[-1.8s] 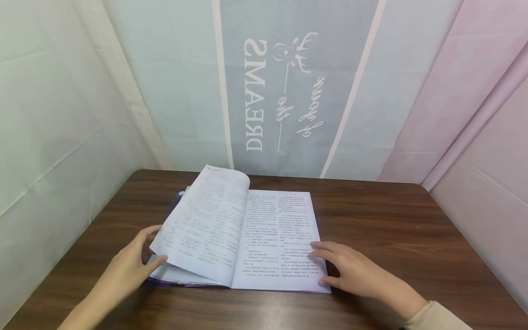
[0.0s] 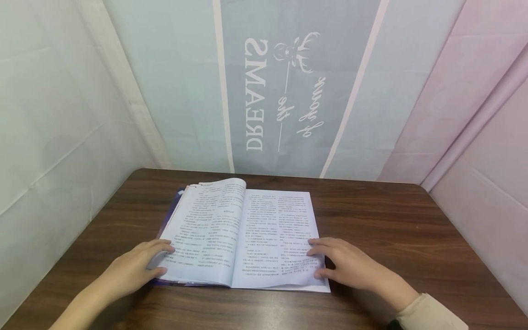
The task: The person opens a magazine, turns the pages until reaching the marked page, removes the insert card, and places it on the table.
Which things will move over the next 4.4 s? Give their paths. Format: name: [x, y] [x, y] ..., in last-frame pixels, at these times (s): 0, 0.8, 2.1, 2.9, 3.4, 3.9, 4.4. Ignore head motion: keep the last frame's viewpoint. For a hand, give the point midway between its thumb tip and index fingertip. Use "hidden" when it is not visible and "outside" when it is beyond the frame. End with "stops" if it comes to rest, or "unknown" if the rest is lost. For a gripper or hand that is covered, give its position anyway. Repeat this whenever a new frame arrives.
left hand: [171, 266] [222, 247] [258, 233] [210, 227] [185, 229] [167, 239] [162, 255]
right hand: [317, 268] [299, 239] [270, 225] [293, 235] [308, 253] [316, 266] [320, 271]

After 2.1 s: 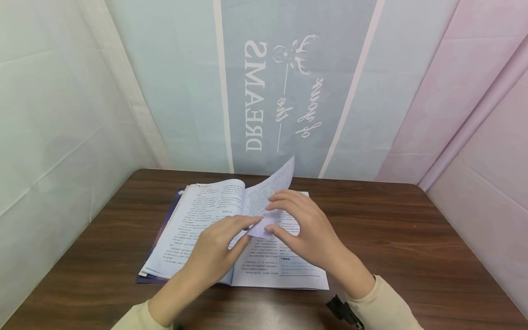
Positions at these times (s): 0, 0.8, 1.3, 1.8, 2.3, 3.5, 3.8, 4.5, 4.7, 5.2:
left hand: [259, 231] [211, 225] [186, 227] [168, 238] [162, 254] [185, 249] [212, 233] [277, 240] [280, 234] [266, 226]
right hand: [270, 222] [293, 232] [308, 250] [316, 264] [319, 269] [315, 259] [311, 249] [290, 232] [287, 231] [287, 221]

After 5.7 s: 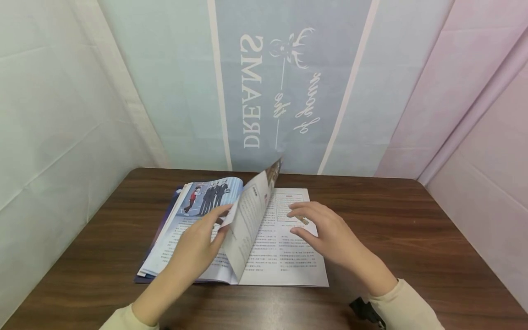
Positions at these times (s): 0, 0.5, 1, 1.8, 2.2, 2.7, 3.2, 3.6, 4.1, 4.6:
left hand: [231, 219] [186, 223] [170, 239] [165, 260] [166, 262] [166, 262] [166, 260] [192, 242] [250, 242] [263, 233]
right hand: [294, 227] [306, 250] [315, 262] [319, 268] [317, 267] [314, 258] [309, 245] [296, 233] [279, 223] [273, 224]

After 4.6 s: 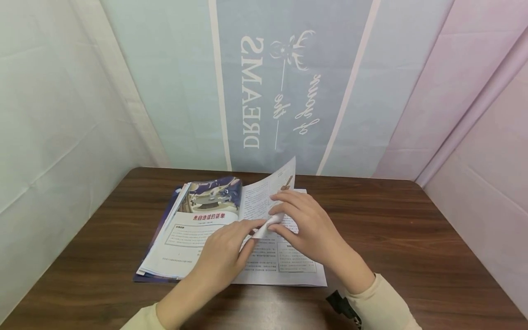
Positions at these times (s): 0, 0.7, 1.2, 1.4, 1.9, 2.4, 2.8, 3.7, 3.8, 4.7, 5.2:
left hand: [264, 233] [225, 220] [195, 221] [188, 226] [173, 240] [162, 257] [163, 261] [163, 263] [164, 263] [229, 252] [262, 245]
right hand: [275, 224] [289, 219] [305, 228] [310, 236] [316, 254] [318, 262] [319, 265] [316, 261] [315, 259] [305, 233] [288, 223]

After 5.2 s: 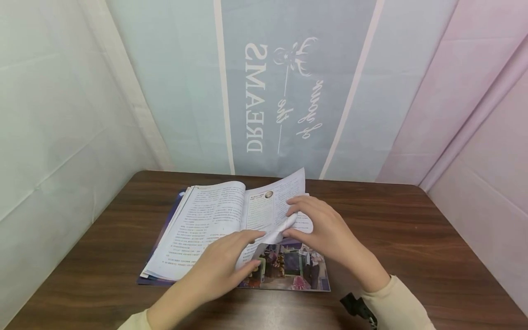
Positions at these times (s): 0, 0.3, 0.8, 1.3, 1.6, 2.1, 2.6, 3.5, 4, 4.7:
left hand: [266, 250] [271, 242] [260, 232] [233, 229] [211, 230] [184, 237] [174, 251] [169, 267] [178, 255] [232, 250]
right hand: [291, 228] [284, 226] [280, 215] [289, 218] [297, 227] [310, 247] [317, 262] [322, 272] [320, 267] [313, 247]

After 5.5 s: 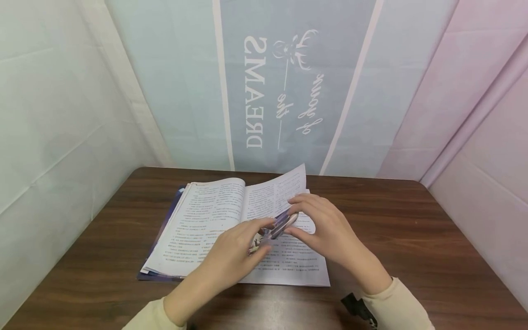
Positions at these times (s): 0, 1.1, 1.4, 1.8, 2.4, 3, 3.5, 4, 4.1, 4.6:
left hand: [278, 236] [233, 221] [214, 220] [188, 223] [171, 244] [165, 258] [168, 263] [168, 263] [168, 261] [191, 240]
right hand: [291, 226] [299, 221] [305, 232] [312, 247] [318, 265] [323, 270] [323, 267] [320, 258] [320, 256] [314, 241]

